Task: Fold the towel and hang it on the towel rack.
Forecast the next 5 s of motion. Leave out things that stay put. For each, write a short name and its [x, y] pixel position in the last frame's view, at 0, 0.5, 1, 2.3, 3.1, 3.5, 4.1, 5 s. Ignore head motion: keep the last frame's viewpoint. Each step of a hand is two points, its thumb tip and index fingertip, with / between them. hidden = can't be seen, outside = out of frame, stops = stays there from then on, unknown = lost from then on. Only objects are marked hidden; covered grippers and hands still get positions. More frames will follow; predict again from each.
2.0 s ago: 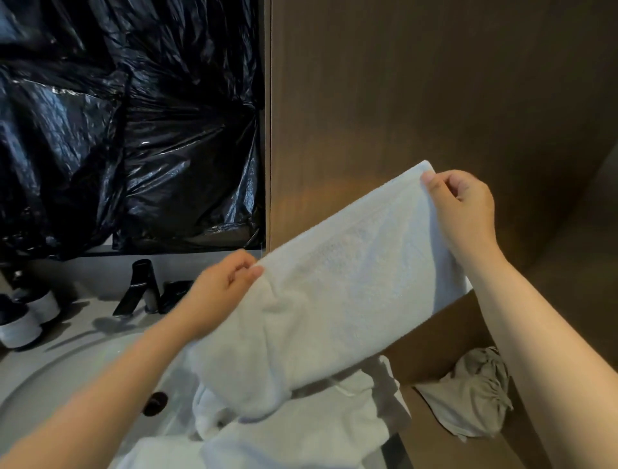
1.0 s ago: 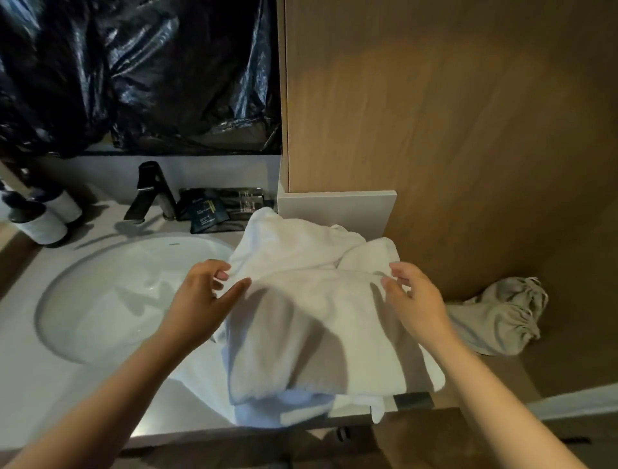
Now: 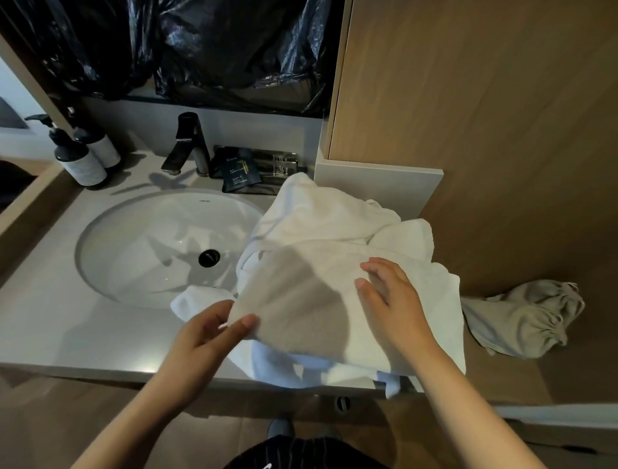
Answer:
white hand towel: [346, 309] [343, 311] [341, 321] [338, 311] [342, 309] [355, 284] [337, 220] [352, 250]
left hand: [259, 314]/[258, 327] [255, 321]/[247, 323] [245, 341]/[217, 373] [262, 230]/[272, 240] [269, 233]/[266, 241] [271, 208]/[264, 215] [260, 211]/[262, 206] [339, 251]/[316, 266]
right hand: [361, 278]/[359, 263] [359, 288]/[358, 267] [353, 295]/[351, 277] [294, 233]/[288, 236] [360, 258]/[362, 256] [402, 242]/[409, 244] [407, 236]/[410, 236] [428, 288]/[420, 312]

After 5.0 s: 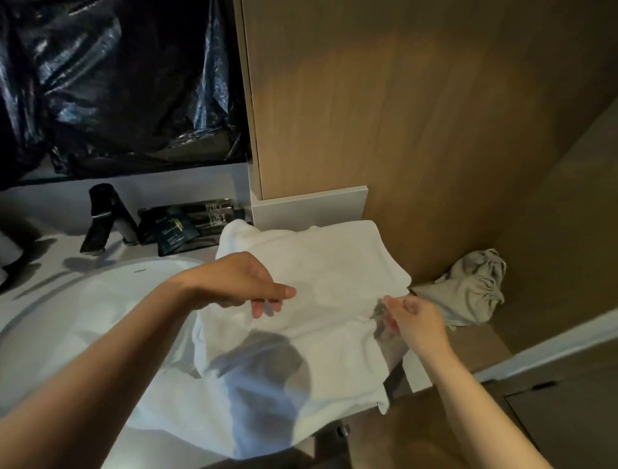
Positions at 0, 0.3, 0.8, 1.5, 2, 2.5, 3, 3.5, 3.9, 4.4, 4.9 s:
white hand towel: [309, 280] [311, 296] [311, 297] [345, 268] outside outside outside outside outside outside outside
left hand: [298, 290]/[279, 311] [326, 255]/[318, 249] [337, 226]/[318, 227] [398, 176]/[380, 183] outside outside outside outside outside unknown
right hand: [386, 295]/[385, 320] [381, 289]/[381, 321] [378, 292]/[374, 306] [448, 266]/[436, 277] outside unknown

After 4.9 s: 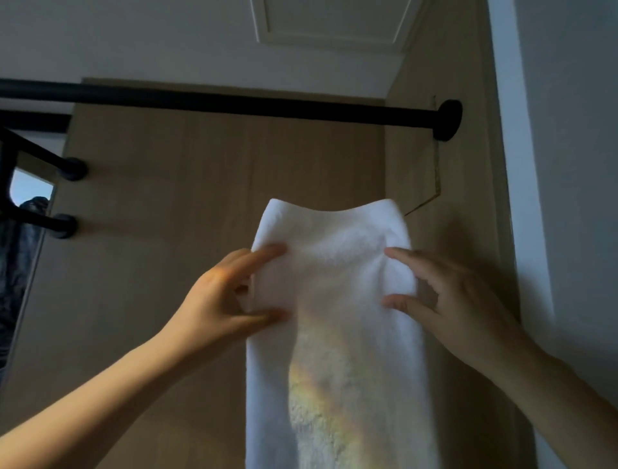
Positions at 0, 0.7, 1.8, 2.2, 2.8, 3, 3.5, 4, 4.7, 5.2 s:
white hand towel: [338, 363] [359, 233] [354, 209] [349, 208] [339, 154] [335, 160] [337, 165] [334, 162] [333, 156] [332, 155]
left hand: [291, 315]/[288, 247] [308, 152]/[300, 77] [310, 140]/[302, 160] [309, 118]/[298, 145] [304, 49]/[279, 65] [301, 70]/[272, 89] [282, 75]/[259, 81] [277, 123]/[271, 145] [277, 109]/[261, 129] [296, 163]/[301, 189]
right hand: [382, 304]/[379, 253] [386, 137]/[408, 78] [361, 104]/[396, 98] [399, 149]/[408, 166] [395, 65]/[403, 89] [382, 80]/[393, 101] [383, 102]/[394, 121] [388, 134]/[384, 151] [388, 113]/[392, 128] [378, 165]/[378, 181]

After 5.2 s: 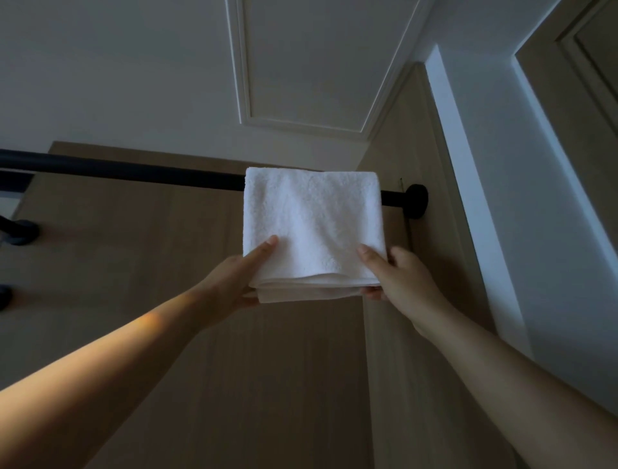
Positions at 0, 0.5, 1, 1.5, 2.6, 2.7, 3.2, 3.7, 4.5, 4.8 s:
white hand towel: [314, 232] [313, 232] [310, 234] [310, 233] [309, 236] [309, 236] [305, 240] [314, 241] [358, 244] [361, 243]
left hand: [278, 240]/[281, 263] [280, 251]/[274, 280] [271, 267]/[269, 284] [270, 265]/[266, 285] [250, 224]/[221, 217] [238, 194]/[214, 182] [235, 175]/[222, 181] [245, 171]/[222, 188] [251, 185]/[220, 182] [262, 216]/[236, 177]
right hand: [359, 243]/[359, 257] [369, 259]/[374, 286] [361, 268]/[353, 286] [365, 267]/[353, 274] [352, 239]/[371, 210] [336, 211]/[351, 184] [286, 169]/[302, 168] [291, 183]/[306, 175] [336, 186]/[346, 178] [344, 181]/[353, 163]

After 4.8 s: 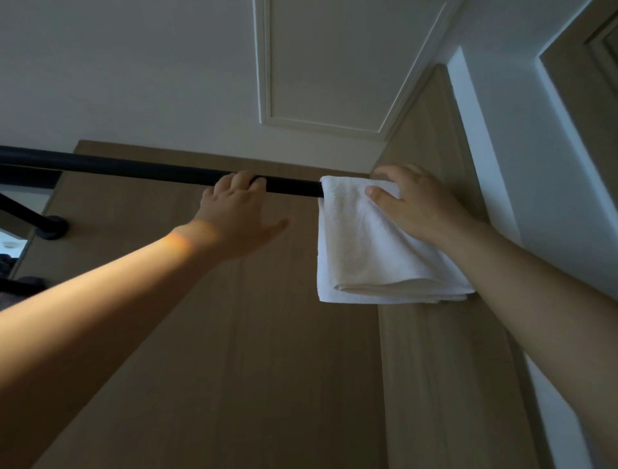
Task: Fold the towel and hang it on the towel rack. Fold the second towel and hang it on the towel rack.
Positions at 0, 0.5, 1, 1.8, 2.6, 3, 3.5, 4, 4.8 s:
white hand towel: [384, 244] [386, 260] hidden hidden hidden hidden hidden hidden hidden
left hand: [290, 217]/[264, 179] outside/[318, 426] outside unknown
right hand: [370, 184]/[377, 165] outside/[383, 459] outside unknown

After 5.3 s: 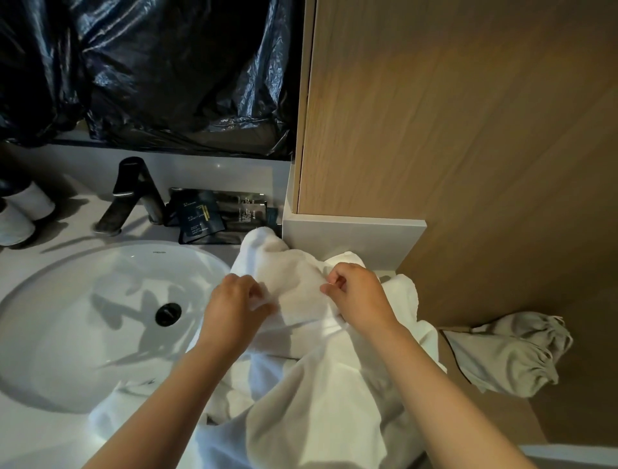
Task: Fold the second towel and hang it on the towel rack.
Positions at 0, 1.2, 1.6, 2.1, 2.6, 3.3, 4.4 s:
white hand towel: [290, 285] [329, 230] [290, 272] [269, 280] [261, 168] [320, 275] [327, 289]
left hand: [273, 299]/[258, 297] [311, 219]/[299, 226] [249, 298]/[223, 285] [232, 291]/[211, 322] [177, 128]/[160, 161] [297, 314]/[282, 317] [282, 323]/[308, 318]
right hand: [321, 286]/[332, 289] [406, 214]/[412, 229] [346, 279]/[355, 264] [299, 264]/[307, 247] [347, 153]/[350, 187] [391, 297]/[382, 300] [330, 331]/[328, 340]

